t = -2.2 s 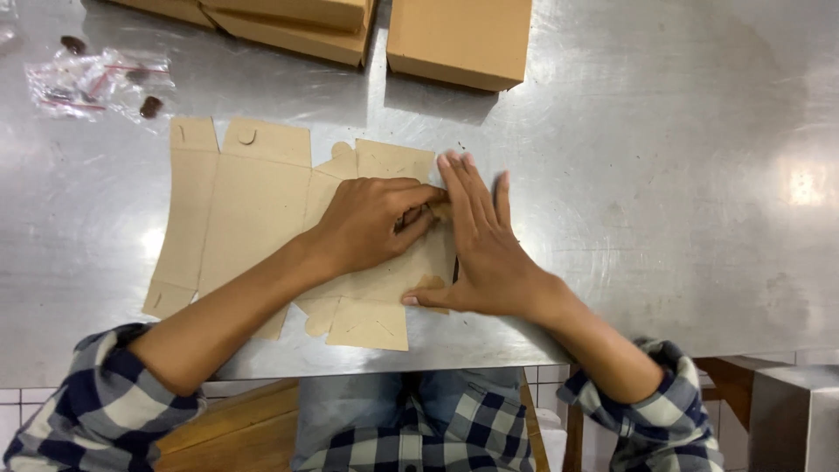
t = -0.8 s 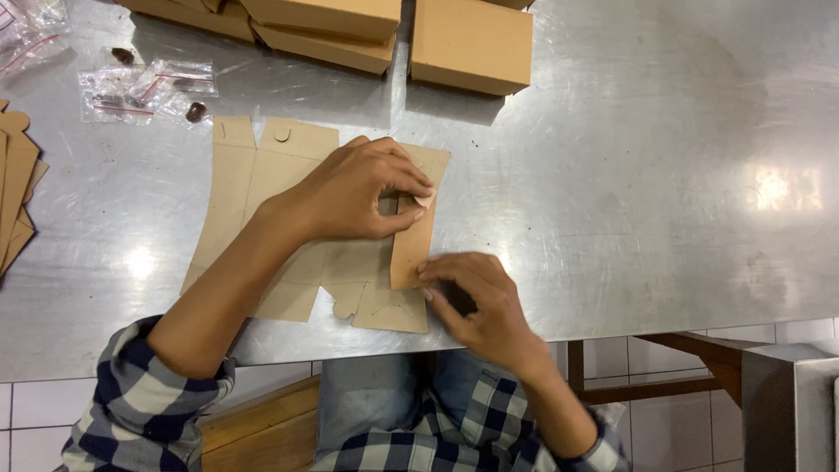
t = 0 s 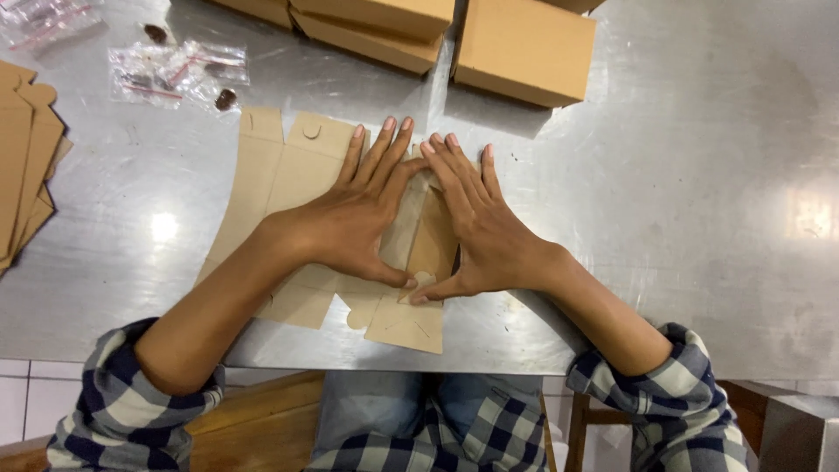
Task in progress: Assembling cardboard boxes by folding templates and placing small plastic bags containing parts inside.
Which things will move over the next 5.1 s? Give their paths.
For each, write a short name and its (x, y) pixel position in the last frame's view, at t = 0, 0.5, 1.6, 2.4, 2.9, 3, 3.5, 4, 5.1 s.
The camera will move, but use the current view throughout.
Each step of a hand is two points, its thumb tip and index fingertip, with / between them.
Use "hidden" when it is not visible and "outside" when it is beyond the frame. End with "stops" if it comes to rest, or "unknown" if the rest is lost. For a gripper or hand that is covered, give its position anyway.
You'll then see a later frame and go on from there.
flat brown cardboard box template: (336, 228) (338, 226) (338, 240) (336, 218) (334, 209) (330, 213) (334, 215) stops
left hand: (422, 289)/(432, 155) (423, 294)/(438, 165) (406, 274)/(376, 226) (469, 314)/(386, 210) (472, 291)/(384, 208) (488, 293)/(385, 210) (415, 265)/(386, 206) (454, 316)/(424, 270) (443, 308)/(427, 272)
right hand: (408, 306)/(425, 149) (400, 306)/(436, 157) (419, 337)/(464, 200) (475, 248)/(445, 245) (453, 272)/(436, 228) (451, 271)/(433, 230) (428, 270)/(415, 211) (425, 256)/(415, 205) (432, 284)/(413, 202)

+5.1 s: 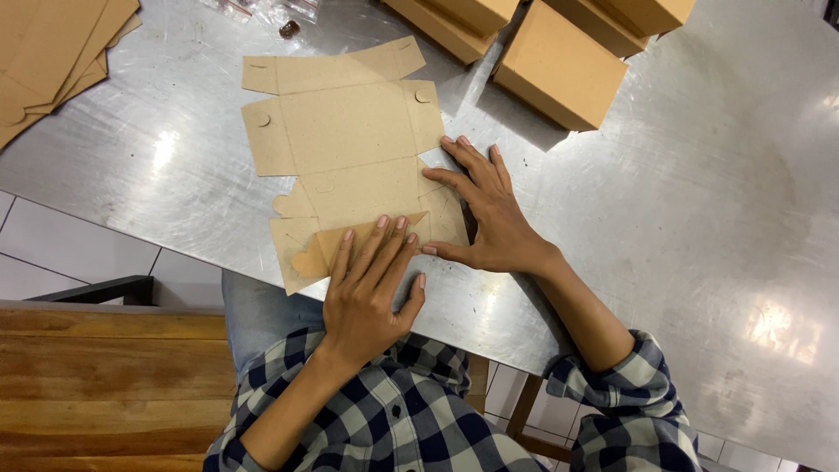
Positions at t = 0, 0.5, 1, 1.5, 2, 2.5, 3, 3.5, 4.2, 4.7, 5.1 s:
flat brown cardboard box template: (354, 165) (354, 165) (355, 166) (354, 167) (351, 166) (346, 164) (346, 166) (348, 168) (356, 188) (377, 195) (408, 221)
left hand: (421, 274)/(417, 238) (421, 274)/(412, 238) (420, 277)/(413, 247) (319, 290)/(294, 264) (346, 291)/(333, 264) (323, 266)/(321, 261) (310, 235)/(303, 215) (341, 269)/(306, 217) (351, 314)/(370, 313) (424, 304)/(442, 301) (482, 311)/(491, 284)
right hand: (417, 252)/(423, 174) (422, 209)/(428, 172) (419, 238)/(427, 172) (420, 233)/(427, 174) (418, 230)/(391, 225) (375, 272)/(345, 245) (373, 274)/(345, 247) (389, 259)/(376, 209) (459, 231)/(459, 247) (521, 200)/(507, 180) (518, 233)/(534, 180)

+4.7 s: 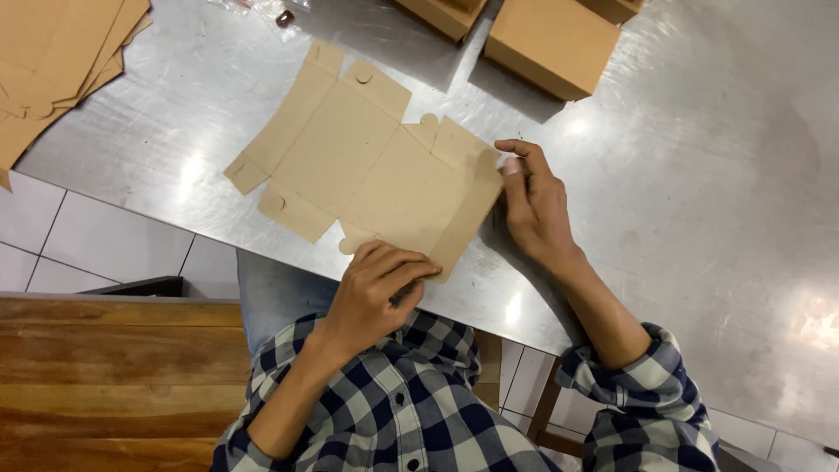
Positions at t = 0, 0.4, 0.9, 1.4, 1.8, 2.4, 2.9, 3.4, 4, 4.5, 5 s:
flat brown cardboard box template: (372, 168) (405, 194) (417, 206) (417, 206) (405, 202) stops
left hand: (422, 275)/(440, 270) (479, 279)/(488, 252) (456, 254)/(468, 194) (405, 236)/(426, 157) (434, 264)/(442, 192) stops
right hand: (515, 167)/(500, 150) (516, 203)/(530, 150) (582, 191)/(546, 147) (462, 216)/(462, 158) (435, 263)/(476, 133) (454, 204)/(489, 123) (477, 169)/(489, 123) (450, 217)/(492, 114) (438, 256)/(486, 126) (453, 208)/(488, 128) (472, 183)/(490, 129)

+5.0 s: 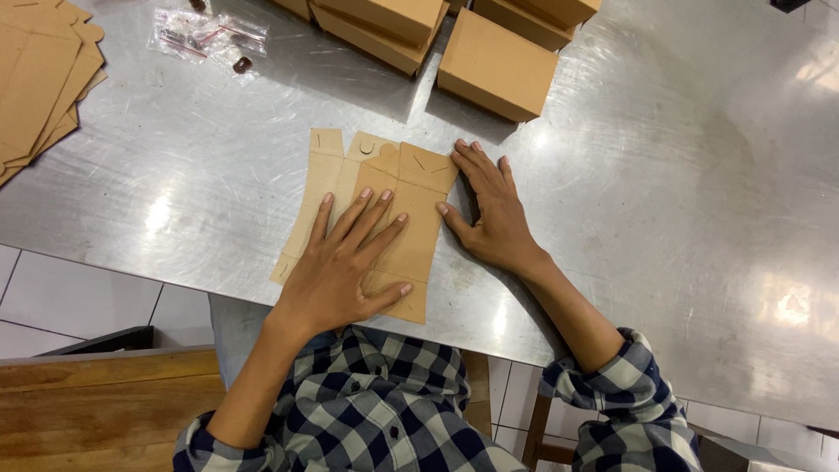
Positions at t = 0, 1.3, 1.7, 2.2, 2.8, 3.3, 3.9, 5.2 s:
flat brown cardboard box template: (372, 226) (373, 225) (372, 225) (373, 225) (374, 225) (377, 230) (407, 243) (425, 241)
left hand: (409, 290)/(407, 219) (410, 289)/(408, 218) (409, 289)/(409, 218) (410, 289)/(408, 218) (409, 275)/(372, 188) (393, 249)/(354, 180) (379, 181)/(421, 151) (343, 220)/(337, 198)
right hand: (439, 207)/(451, 155) (420, 261)/(450, 157) (415, 270)/(447, 154) (437, 205)/(448, 155) (434, 208)/(448, 157) (419, 270)/(452, 156) (512, 170)/(503, 158) (446, 234)/(430, 218)

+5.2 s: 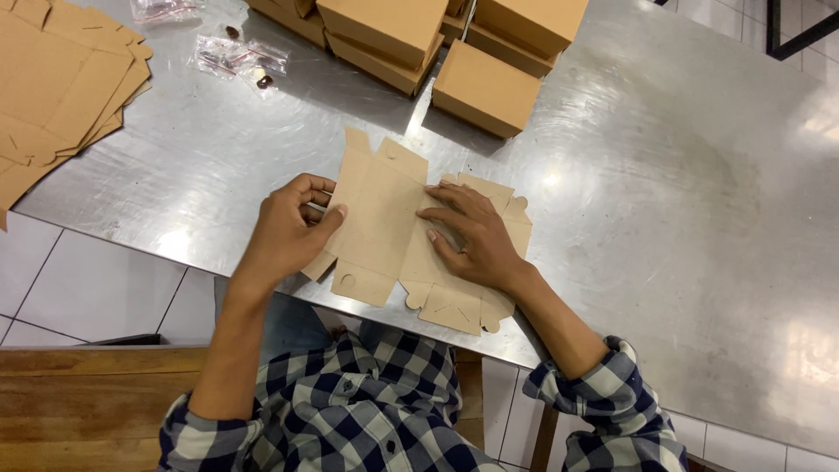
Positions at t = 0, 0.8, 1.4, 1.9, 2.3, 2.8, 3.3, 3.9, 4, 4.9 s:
flat brown cardboard box template: (413, 236) (452, 247) stops
left hand: (339, 211)/(335, 193) (414, 199)/(423, 155) (415, 252)/(427, 144) (415, 277)/(423, 150) (423, 205)/(418, 139) (422, 200)/(423, 155) (411, 272)/(433, 159) (409, 267)/(430, 162) (412, 258)/(429, 162) (419, 196)/(423, 151)
right hand: (433, 231)/(419, 216) (452, 214)/(447, 181) stops

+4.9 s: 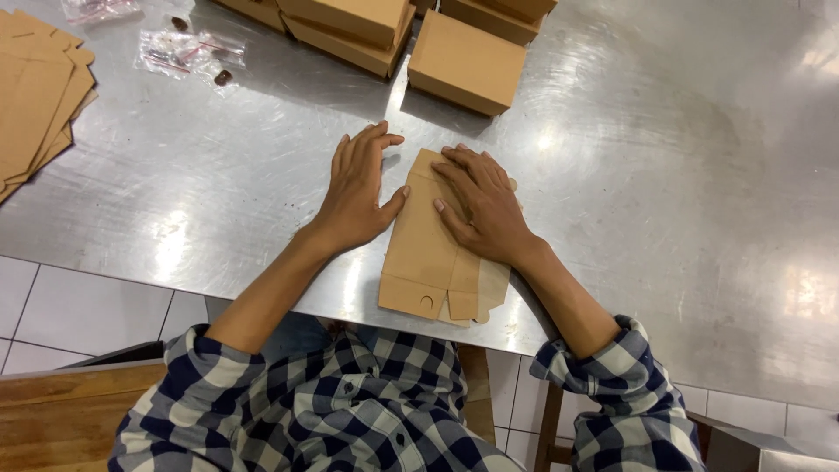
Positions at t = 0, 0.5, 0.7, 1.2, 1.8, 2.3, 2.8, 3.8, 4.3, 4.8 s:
flat brown cardboard box template: (443, 239) (443, 237) (443, 237) (444, 237) (442, 238) (444, 238) (449, 239) (448, 233) (443, 239) (395, 226)
left hand: (404, 190)/(403, 141) (405, 252)/(414, 154) (403, 270)/(416, 153) (401, 271)/(413, 148) (412, 213)/(407, 142) (411, 176)/(395, 142) (431, 254)/(438, 203) (456, 298)/(452, 283) (363, 236)/(353, 229) (436, 349)/(449, 305)
right hand: (437, 203)/(433, 168) (438, 201)/(434, 167) (438, 202)/(435, 168) (438, 201)/(434, 167) (438, 206)/(431, 177) (438, 205)/(431, 176) (457, 189)/(451, 166) (549, 198)/(541, 188) (515, 283)/(493, 260) (529, 285)/(507, 266)

